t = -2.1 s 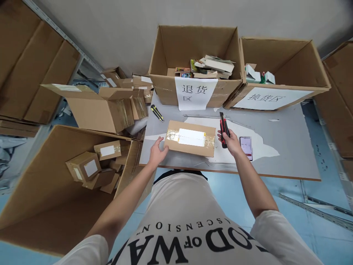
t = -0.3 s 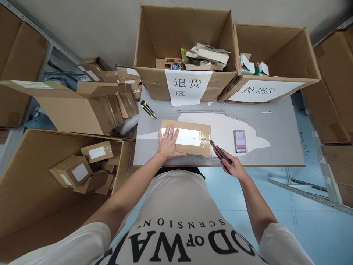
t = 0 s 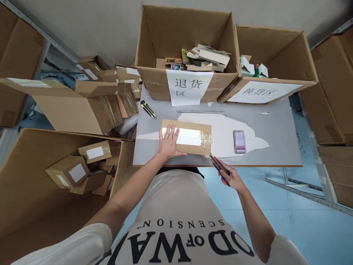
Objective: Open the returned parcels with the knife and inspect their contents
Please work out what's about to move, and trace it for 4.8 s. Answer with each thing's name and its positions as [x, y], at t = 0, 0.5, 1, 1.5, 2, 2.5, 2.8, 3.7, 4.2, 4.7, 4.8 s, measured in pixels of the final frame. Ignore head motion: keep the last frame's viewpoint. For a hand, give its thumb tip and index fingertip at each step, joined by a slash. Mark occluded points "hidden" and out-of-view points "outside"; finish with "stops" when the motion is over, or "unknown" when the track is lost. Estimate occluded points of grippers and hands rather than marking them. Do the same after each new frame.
red and black utility knife: [220, 166] [225, 173] [216, 159] [213, 149] [218, 163] stops
left hand: [185, 152]/[179, 129] [185, 155]/[179, 131] [176, 154]/[178, 143] [174, 153]/[177, 144] [176, 153]/[178, 143] [176, 153]/[178, 143] [176, 154]/[178, 143] [160, 151]/[165, 125] [160, 147]/[165, 125] [156, 144]/[165, 125] [158, 140]/[166, 126]
right hand: [220, 170]/[217, 159] [229, 170]/[229, 160] [220, 160]/[223, 150] [213, 153]/[216, 146] [214, 140]/[219, 130] [196, 135]/[191, 128] [198, 113]/[200, 113] [187, 150]/[184, 133] [186, 148]/[183, 143] [189, 166]/[180, 160] [190, 167]/[182, 160]

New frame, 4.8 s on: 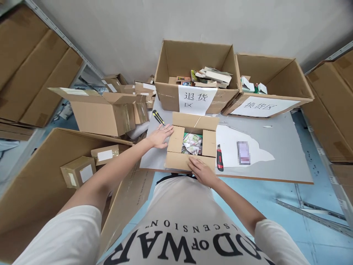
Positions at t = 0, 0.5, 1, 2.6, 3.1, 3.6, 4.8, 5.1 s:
crumpled wad of printed packing paper: [192, 144] [192, 144] [192, 144] [190, 144] [189, 143] [189, 143] [140, 125] [145, 122]
left hand: [166, 143]/[174, 131] [186, 151]/[185, 151] [176, 162]/[169, 134] [184, 151]/[178, 137] [184, 152]/[180, 143] [187, 150]/[186, 143] [125, 126]/[124, 127] [153, 125]/[150, 113]
right hand: [195, 171]/[187, 163] [194, 148]/[194, 149] [204, 166]/[219, 142] [191, 153]/[197, 142] [195, 151]/[195, 145] [197, 150]/[194, 146] [148, 124]/[141, 116] [184, 129]/[180, 128]

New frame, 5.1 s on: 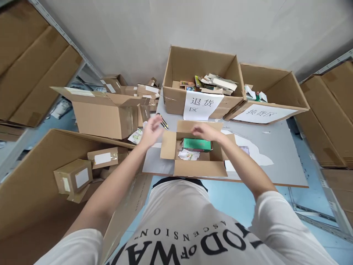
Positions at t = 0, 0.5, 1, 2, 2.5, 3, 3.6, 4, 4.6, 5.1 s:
creased sheet of white packing paper: [189, 155] [190, 154] [191, 154] [134, 113] [138, 122] stops

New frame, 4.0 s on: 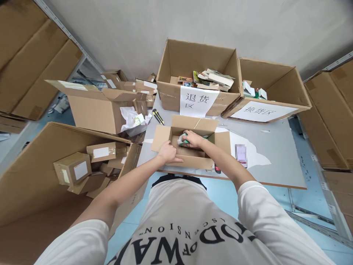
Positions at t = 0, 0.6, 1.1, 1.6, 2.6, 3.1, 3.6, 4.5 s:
cardboard parcel with white label: [191, 144] [192, 144] [191, 143] [191, 141] [191, 123] stops
green and white product box: [192, 141] [194, 141] [191, 142] [185, 141] [206, 120] [194, 152] [191, 152] [196, 154]
left hand: [184, 160]/[173, 155] [184, 161]/[173, 154] [184, 161]/[173, 155] [185, 159]/[175, 154] [184, 141]/[175, 136] [183, 140]/[178, 133] [192, 162]/[190, 142] [191, 161]/[196, 149]
right hand: [186, 146]/[183, 141] [183, 147]/[180, 142] [200, 144]/[199, 138] [199, 148]/[195, 138] [215, 132]/[215, 118] [196, 158]/[195, 151] [192, 161]/[190, 154] [202, 143]/[198, 136]

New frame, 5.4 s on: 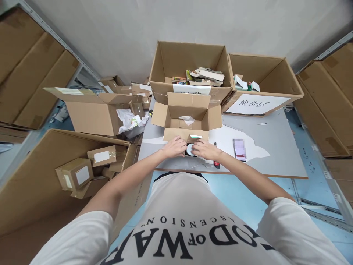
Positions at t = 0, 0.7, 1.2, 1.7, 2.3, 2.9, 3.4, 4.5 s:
pale blue thermos bottle: [190, 149] [190, 149] [188, 148] [192, 145] [205, 121] [194, 127] [198, 139] [203, 135]
left hand: [185, 155]/[186, 152] [189, 157]/[186, 150] [190, 155]/[187, 147] [190, 156]/[188, 143] [193, 141]/[190, 127] [192, 133]/[191, 120] [202, 146]/[193, 127] [198, 155]/[194, 141]
right hand: [196, 152]/[193, 153] [198, 153]/[193, 152] [191, 151]/[188, 150] [199, 150]/[191, 144] [226, 134]/[231, 120] [201, 152]/[201, 143] [201, 126]/[209, 116] [212, 120]/[218, 111]

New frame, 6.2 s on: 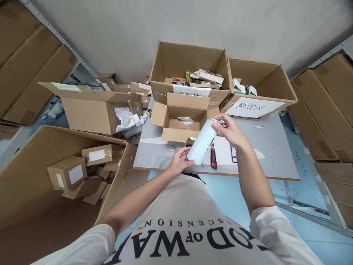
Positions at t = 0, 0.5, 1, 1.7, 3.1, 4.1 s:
green and white product box: [190, 144] [189, 149] [188, 148] [185, 150] stops
pale blue thermos bottle: [204, 141] [216, 133] [205, 147] [194, 151] [189, 152] hidden
left hand: [195, 163]/[192, 149] [187, 160]/[183, 145] [190, 160]/[189, 135] [189, 146]/[190, 139] [179, 149]/[180, 142] [184, 158]/[184, 153]
right hand: [213, 124]/[214, 121] [234, 131]/[240, 122] [213, 155]/[218, 144] [195, 158]/[196, 150] [196, 158]/[192, 152] [192, 157]/[188, 153]

